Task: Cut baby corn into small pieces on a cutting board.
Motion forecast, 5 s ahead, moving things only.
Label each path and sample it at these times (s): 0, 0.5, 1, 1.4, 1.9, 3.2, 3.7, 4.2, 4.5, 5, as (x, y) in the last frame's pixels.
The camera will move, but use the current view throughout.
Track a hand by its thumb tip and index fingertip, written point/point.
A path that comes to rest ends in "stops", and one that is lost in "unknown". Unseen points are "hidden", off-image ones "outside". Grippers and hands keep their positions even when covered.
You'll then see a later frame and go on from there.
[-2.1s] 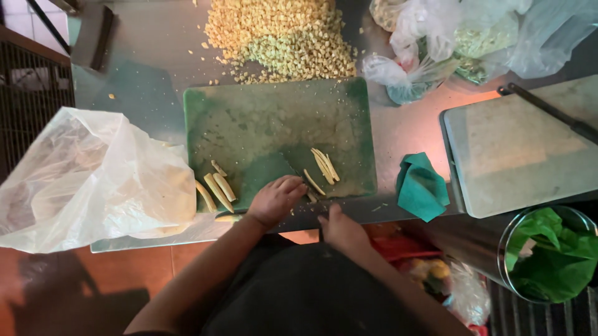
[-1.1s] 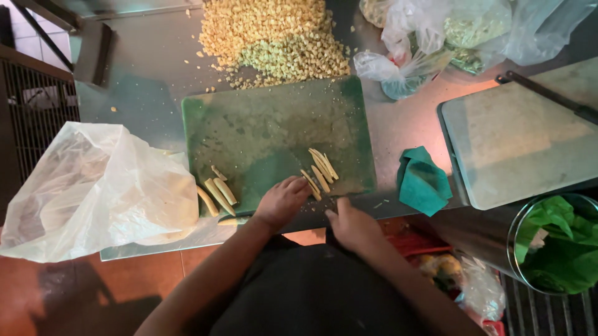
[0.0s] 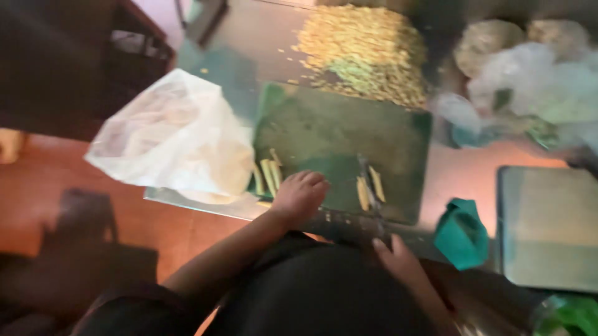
black-handled kitchen knife: (375, 205) (371, 209) (370, 212) (368, 211) (364, 220) (358, 216) (359, 220) (367, 208) (387, 212) (355, 237)
thick baby corn: (277, 174) (276, 178) (284, 175) (290, 173) (346, 200) (349, 199) (350, 202) (352, 200) (353, 197) (344, 192)
left hand: (317, 195)/(322, 190) (267, 173)/(275, 171) (280, 185)/(286, 174) (285, 181)/(292, 175) (333, 217)/(344, 206) (337, 210)/(351, 203) (336, 207)/(348, 201) (343, 198)/(356, 193) (349, 186)/(355, 185) (307, 162)/(317, 155)
right hand: (376, 244)/(379, 245) (374, 241)/(383, 239) (375, 246)/(385, 244) (373, 244)/(383, 242) (367, 250)/(376, 248) (355, 238)/(364, 239) (361, 246)/(373, 249) (367, 245)/(375, 249) (380, 247)/(386, 250) (358, 257)/(367, 256)

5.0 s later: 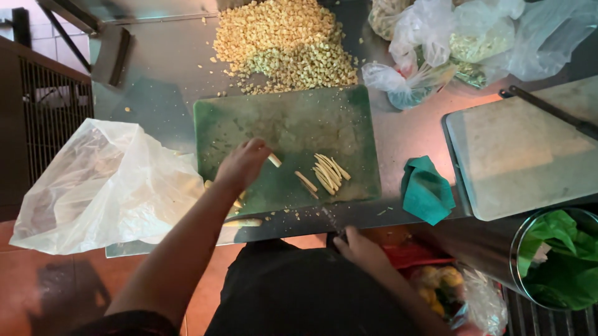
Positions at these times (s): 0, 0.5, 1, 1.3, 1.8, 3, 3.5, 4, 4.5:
black-handled kitchen knife: (333, 222) (329, 206) (324, 207) (339, 208) (333, 202) (325, 202) (326, 204) (319, 195) (324, 199)
thick baby corn: (306, 182) (311, 192) (314, 193) (316, 181) hidden hidden hidden hidden hidden
long baby corn: (223, 192) (223, 192) (223, 192) (228, 191) (237, 189) (311, 195) (312, 191) (308, 184) (312, 184)
left hand: (262, 163)/(271, 153) (297, 201)/(307, 192) (303, 198)/(310, 189) (254, 194)/(258, 179) (236, 195)/(240, 186) (301, 198)/(307, 187) (303, 197)/(310, 186) stops
right hand: (338, 240)/(349, 237) (333, 227)/(343, 228) (329, 231)/(343, 231) (345, 233)/(357, 230) (342, 231)/(353, 228) (335, 227)/(348, 224) (335, 228)/(345, 227) (327, 214)/(338, 211) (331, 225)/(342, 225)

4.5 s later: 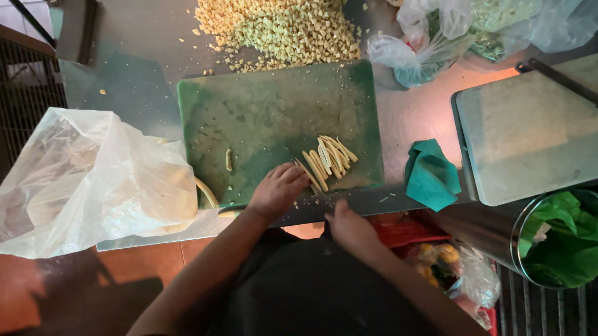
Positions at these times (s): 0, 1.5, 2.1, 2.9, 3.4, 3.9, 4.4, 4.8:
black-handled kitchen knife: (319, 190) (311, 181) (320, 183) (332, 191) (339, 195) (304, 199) (305, 205) (315, 196)
curved baby corn: (206, 192) (206, 192) (206, 192) (264, 186) (281, 209) (287, 202) (287, 202) (295, 187)
left hand: (300, 189)/(307, 178) (298, 198)/(305, 185) (277, 191)/(281, 180) (262, 183)/(265, 175) (277, 209)/(283, 199) (277, 207)/(286, 194) (278, 204)/(286, 194) (285, 206)/(292, 191)
right hand: (328, 218)/(339, 217) (323, 208)/(336, 206) (325, 206)/(335, 201) unknown

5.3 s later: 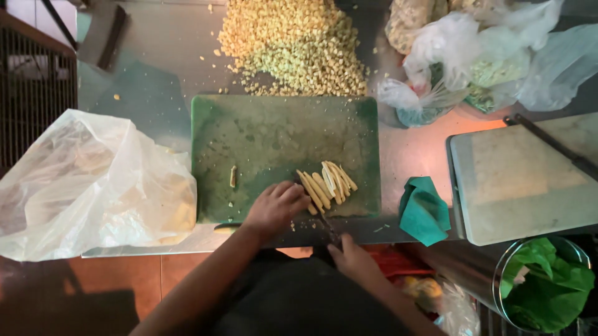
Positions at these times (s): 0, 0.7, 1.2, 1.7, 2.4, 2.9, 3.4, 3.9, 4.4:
black-handled kitchen knife: (322, 215) (331, 211) (318, 205) (347, 195) (325, 210) (317, 203) (313, 198) (319, 203) (316, 205)
curved baby corn: (309, 203) (309, 199) (312, 198) (314, 201) (290, 198) (306, 195) (297, 191) hidden hidden
tapered baby corn: (227, 230) (227, 230) (227, 230) (227, 230) (227, 230) (227, 230) (232, 233) (237, 236) (277, 212)
left hand: (295, 212)/(307, 200) (299, 214)/(311, 201) (302, 209)/(310, 198) (307, 190)/(311, 187) (284, 211)/(289, 199) (296, 208)/(304, 193) (255, 237)/(257, 227) (234, 244)/(228, 234) (264, 212)/(273, 199)
right hand: (331, 246)/(343, 240) (337, 233)/(350, 229) (327, 232)/(339, 230) (351, 235)/(359, 235) (331, 240)/(341, 236) (327, 235)/(340, 232) (322, 234)/(331, 230) (331, 237)/(343, 233) (328, 236)/(341, 231)

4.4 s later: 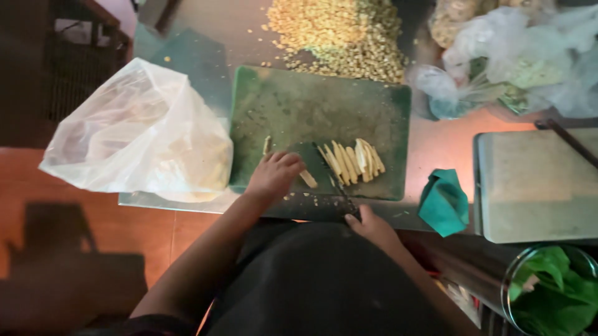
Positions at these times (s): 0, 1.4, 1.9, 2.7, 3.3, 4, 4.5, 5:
black-handled kitchen knife: (339, 187) (331, 190) (331, 184) (325, 181) (373, 172) (330, 197) (342, 173) (334, 171)
tapered baby corn: (306, 176) (317, 150) (321, 153) (324, 152) (349, 175) (308, 181) (327, 155) (333, 139)
left hand: (292, 178)/(303, 167) (305, 180)/(316, 170) (305, 181)/(315, 171) (307, 177)/(315, 168) (329, 159)/(334, 156) (283, 166)/(289, 168) (288, 162)/(303, 149) (309, 170)/(318, 164)
right hand: (348, 216)/(360, 215) (340, 219)/(354, 214) (335, 204)/(347, 204) (330, 206)/(344, 203) (371, 212)/(375, 208) (341, 217)/(347, 219) (349, 206)/(358, 205) (341, 202)/(353, 200)

